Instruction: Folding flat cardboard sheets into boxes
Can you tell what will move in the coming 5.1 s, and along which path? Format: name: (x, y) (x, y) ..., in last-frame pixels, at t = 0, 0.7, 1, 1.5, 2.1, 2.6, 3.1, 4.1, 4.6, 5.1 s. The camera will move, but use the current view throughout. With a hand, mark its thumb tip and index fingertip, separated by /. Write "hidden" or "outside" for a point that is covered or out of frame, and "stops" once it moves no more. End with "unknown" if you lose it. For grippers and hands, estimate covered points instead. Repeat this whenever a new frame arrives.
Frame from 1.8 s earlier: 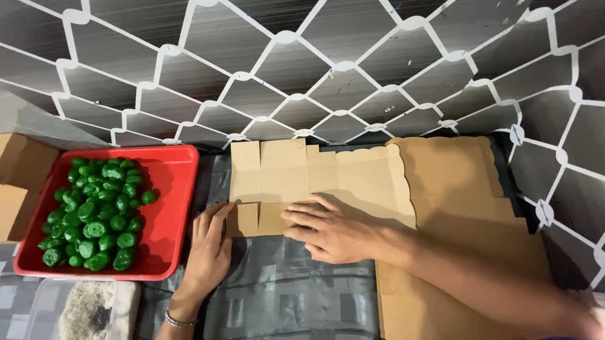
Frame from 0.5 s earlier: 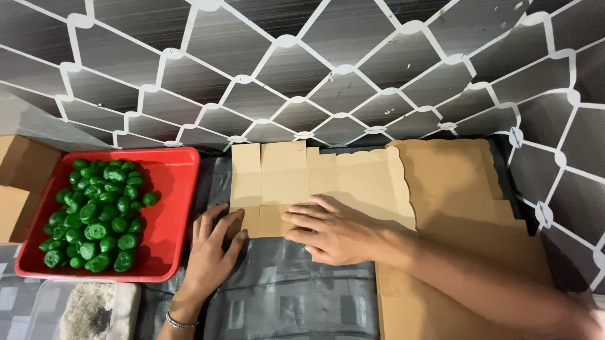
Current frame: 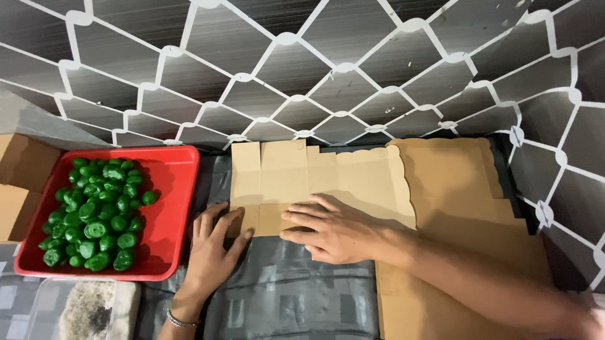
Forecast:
left hand: (248, 233)/(239, 211) (224, 242)/(238, 211) (222, 237)/(220, 201) (206, 236)/(224, 225) (252, 245)/(276, 231) (258, 251)/(275, 233) (275, 263)/(275, 233) (271, 257)/(268, 230) (248, 240)/(266, 227) (248, 243)/(266, 227)
right hand: (305, 243)/(285, 235) (305, 243)/(287, 234) (306, 243)/(290, 232) (304, 244)/(298, 234) (304, 247)/(290, 237) (300, 247)/(300, 238) (302, 253)/(292, 238) (302, 250)/(293, 236) (301, 250)/(289, 236) (302, 250)/(295, 235)

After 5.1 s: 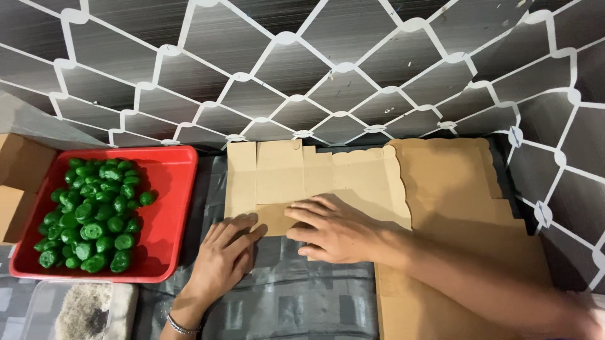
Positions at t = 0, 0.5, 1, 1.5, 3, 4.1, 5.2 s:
left hand: (246, 245)/(264, 228) (248, 248)/(272, 236) (253, 246)/(275, 233) (252, 247)/(269, 232) (272, 262)/(273, 235) (262, 253)/(263, 237) (266, 264)/(266, 236)

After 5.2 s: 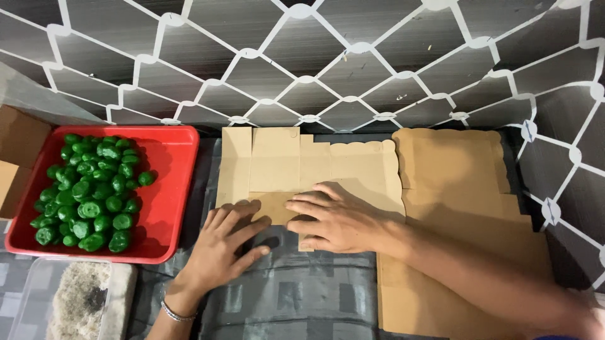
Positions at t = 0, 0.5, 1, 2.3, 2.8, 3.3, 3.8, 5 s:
left hand: (268, 249)/(269, 222) (248, 226)/(256, 216) (261, 242)/(257, 219) (272, 249)/(264, 222) (271, 248)/(267, 223) (250, 234)/(250, 225) (235, 226)/(254, 218) (240, 222)/(259, 213)

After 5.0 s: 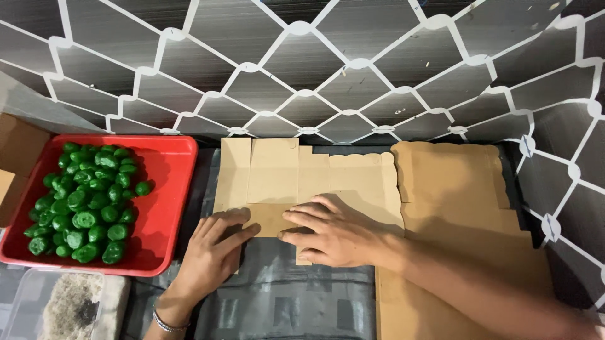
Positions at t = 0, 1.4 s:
left hand: (237, 235)/(256, 227) (269, 261)/(268, 235)

